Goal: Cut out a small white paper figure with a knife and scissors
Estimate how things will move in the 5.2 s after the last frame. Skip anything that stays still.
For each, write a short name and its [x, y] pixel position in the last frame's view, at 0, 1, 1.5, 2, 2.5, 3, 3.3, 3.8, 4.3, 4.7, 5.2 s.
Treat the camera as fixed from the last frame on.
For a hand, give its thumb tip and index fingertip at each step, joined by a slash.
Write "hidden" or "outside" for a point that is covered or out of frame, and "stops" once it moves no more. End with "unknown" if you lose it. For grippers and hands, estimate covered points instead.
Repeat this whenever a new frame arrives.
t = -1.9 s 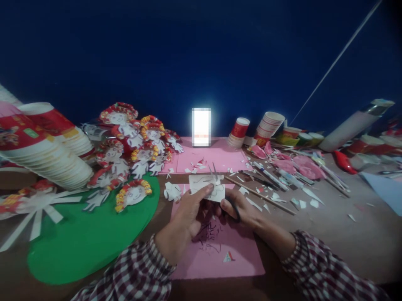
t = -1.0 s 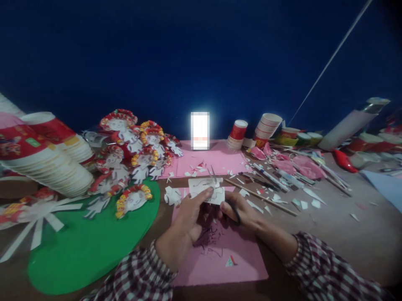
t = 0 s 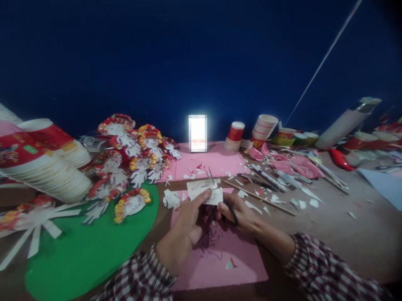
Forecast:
small white paper figure: [205, 191] [204, 190] [204, 190] [199, 188] [212, 196] [220, 186] [220, 183] [214, 186] [215, 187] [214, 188] [212, 185]
black-handled scissors: [224, 203] [223, 203] [223, 202] [229, 189] [232, 189] [240, 181] [240, 179] [233, 184] stops
right hand: [217, 204]/[211, 209] [217, 203]/[214, 211] [214, 203]/[217, 211] [223, 193]/[221, 199] [222, 200]/[221, 194] [227, 187]/[230, 183] [228, 186]/[232, 183] [220, 192]/[225, 186] [222, 189]/[223, 186] [222, 192]/[221, 186] [222, 192]/[222, 188]

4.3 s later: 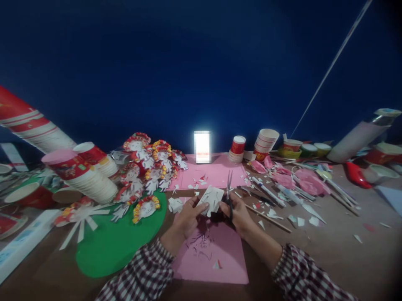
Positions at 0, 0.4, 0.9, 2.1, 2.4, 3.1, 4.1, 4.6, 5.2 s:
small white paper figure: [211, 200] [211, 201] [209, 198] [193, 188] [196, 190] [199, 192] stops
black-handled scissors: [229, 196] [228, 197] [227, 197] [216, 218] [216, 218] stops
left hand: [211, 203]/[208, 198] [208, 204]/[207, 197] [210, 206]/[206, 196] [196, 194]/[189, 190] [199, 197]/[192, 193] [203, 200]/[199, 195] stops
right hand: [216, 203]/[219, 199] [216, 205]/[217, 199] [215, 206]/[218, 201] [205, 224]/[209, 222] [205, 225]/[209, 223] [205, 225]/[209, 225] [207, 223]/[209, 224] stops

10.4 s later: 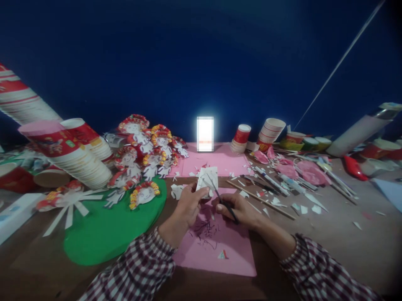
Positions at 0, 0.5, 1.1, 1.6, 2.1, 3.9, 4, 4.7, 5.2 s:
small white paper figure: [207, 181] [207, 181] [206, 183] [207, 185] [207, 185] [195, 178] [197, 181] [199, 183] [201, 183]
black-handled scissors: [222, 201] [222, 200] [221, 202] [220, 202] [221, 202] [228, 185] stops
left hand: [212, 188]/[208, 184] [212, 188]/[207, 185] [209, 184]/[204, 180] [211, 187]/[206, 181] [211, 187]/[205, 182] [197, 179]/[195, 178] [197, 180]/[195, 177] [199, 182]/[200, 180] [203, 183]/[201, 181]
right hand: [214, 208]/[219, 211] [213, 207]/[218, 211] [213, 209]/[216, 212] [213, 210]/[216, 212] [213, 210]/[217, 213] [229, 187]/[222, 195] unknown

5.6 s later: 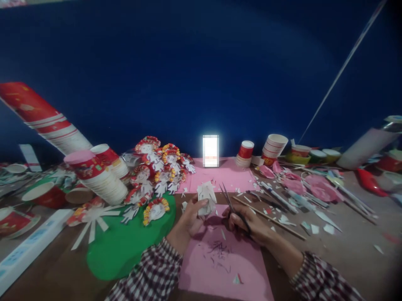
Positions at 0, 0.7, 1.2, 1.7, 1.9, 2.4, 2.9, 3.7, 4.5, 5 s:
small white paper figure: [207, 199] [206, 194] [201, 193] [207, 195] [210, 198] [210, 199] [214, 201] [215, 204] stops
black-handled scissors: [231, 209] [232, 219] [228, 222] stops
left hand: [209, 201]/[206, 196] [208, 198]/[204, 192] [204, 195]/[199, 189] [210, 200]/[206, 192] [213, 203]/[209, 195] [213, 204]/[208, 200] [217, 205]/[211, 196] [219, 207]/[211, 198] stops
right hand: [230, 213]/[225, 216] [224, 226]/[224, 224] [221, 233]/[224, 232] [222, 232]/[224, 231] [223, 231]/[224, 230] [223, 228]/[223, 230] stops

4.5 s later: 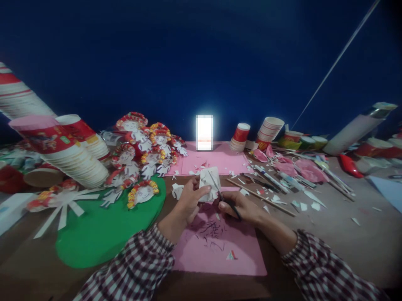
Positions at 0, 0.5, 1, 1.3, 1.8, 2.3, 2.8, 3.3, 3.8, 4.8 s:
small white paper figure: [210, 183] [210, 183] [209, 184] [209, 185] [209, 184] [209, 185] [209, 185] [209, 184] [209, 185] [202, 181]
black-handled scissors: [222, 198] [222, 198] [222, 199] [221, 198] [221, 198] [221, 198] [221, 198] [221, 199] [221, 198] [231, 184]
left hand: [214, 185]/[206, 179] [215, 186]/[207, 180] [213, 184]/[206, 177] [213, 186]/[206, 180] [213, 186]/[206, 179] [214, 185]/[206, 178] [214, 185]/[206, 179] [214, 184]/[207, 180] [214, 185]/[207, 181] [207, 181]/[202, 178]
right hand: [218, 203]/[220, 210] [217, 205]/[221, 210] [217, 206]/[222, 210] [216, 205]/[221, 211] [218, 205]/[221, 211] [216, 205]/[221, 211] [214, 206]/[220, 210] [215, 205]/[221, 211] [214, 205]/[221, 211] [226, 190]/[222, 193]

